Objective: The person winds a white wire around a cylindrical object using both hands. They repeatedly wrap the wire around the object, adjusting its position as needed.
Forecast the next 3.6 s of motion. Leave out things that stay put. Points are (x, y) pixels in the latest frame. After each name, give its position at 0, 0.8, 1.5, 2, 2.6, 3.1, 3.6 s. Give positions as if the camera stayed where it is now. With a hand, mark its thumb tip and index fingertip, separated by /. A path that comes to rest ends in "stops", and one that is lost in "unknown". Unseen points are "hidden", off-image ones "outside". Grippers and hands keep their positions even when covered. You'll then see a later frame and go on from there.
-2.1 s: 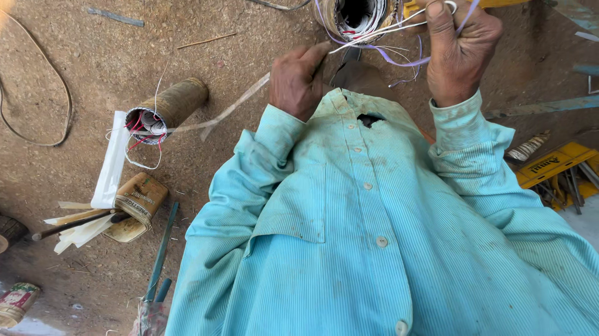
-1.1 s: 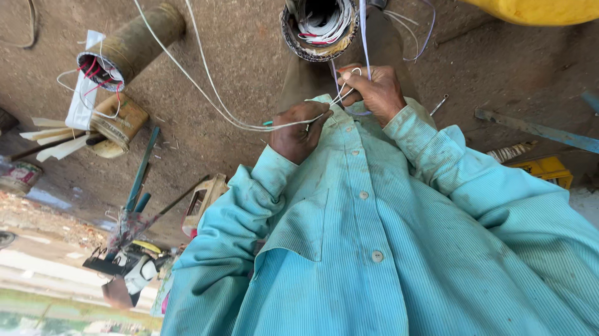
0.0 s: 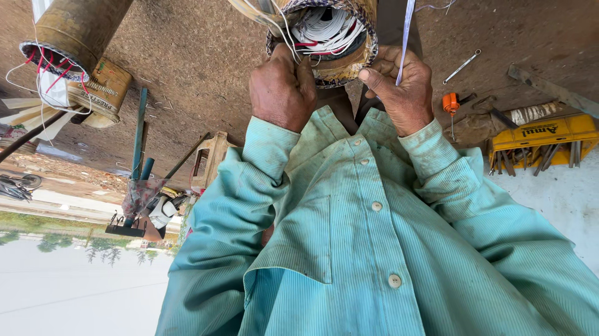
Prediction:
white wire: (281, 30) (275, 47) (292, 33) (264, 81) (271, 57) (245, 98) (204, 97)
purple plastic strip: (405, 39) (401, 44) (398, 45) (398, 42) (387, 43) (364, 23) (522, 4)
left hand: (306, 58)/(294, 66) (316, 68)/(308, 69) (308, 52)/(301, 58) (318, 77)/(310, 80) (309, 67)/(301, 67) (300, 81)/(292, 90) (271, 78)/(264, 88)
right hand: (361, 71)/(372, 53) (362, 70)/(373, 51) (361, 69)/(373, 51) (362, 68)/(375, 51) (365, 64)/(375, 55) (372, 36)/(361, 33) (498, 17)/outside

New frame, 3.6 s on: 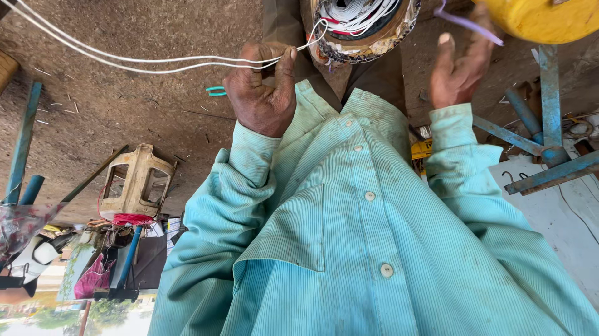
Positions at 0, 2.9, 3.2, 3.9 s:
white wire: (215, 62) (340, 77) (325, 93) (320, 113)
left hand: (292, 50)/(284, 59) (341, 73)/(333, 62) (330, 76)/(327, 68) (323, 89)/(319, 81)

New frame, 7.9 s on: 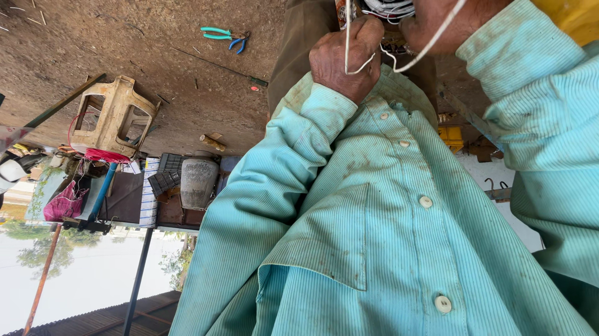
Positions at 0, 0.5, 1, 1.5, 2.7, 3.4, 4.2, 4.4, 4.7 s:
white wire: (374, 58) (374, 59) (371, 53) (277, 104) (271, 133) (311, 42) (280, 12) (289, 11) outside
left hand: (373, 41)/(376, 32) (372, 49)/(376, 37) (373, 49)/(375, 37) (347, 56)/(348, 34) (330, 39)/(330, 33) (372, 21)/(367, 7) outside outside outside

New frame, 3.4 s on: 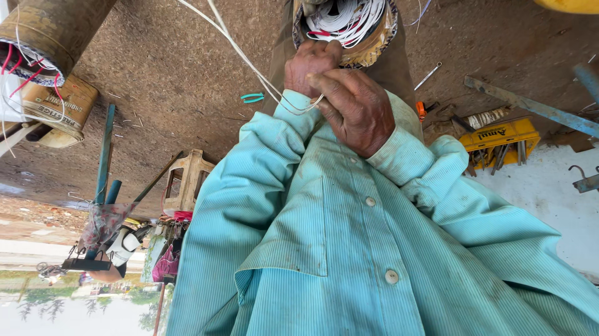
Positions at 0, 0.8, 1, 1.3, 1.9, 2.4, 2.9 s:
white wire: (281, 99) (259, 85) (266, 82) (297, 61) (338, 32) (327, 104) (319, 115)
left hand: (337, 66)/(329, 57) (324, 50)/(326, 47) (322, 50)/(320, 50) (326, 47)/(331, 39) (359, 39)/(354, 37) (353, 37)/(349, 40) (337, 60)/(332, 68)

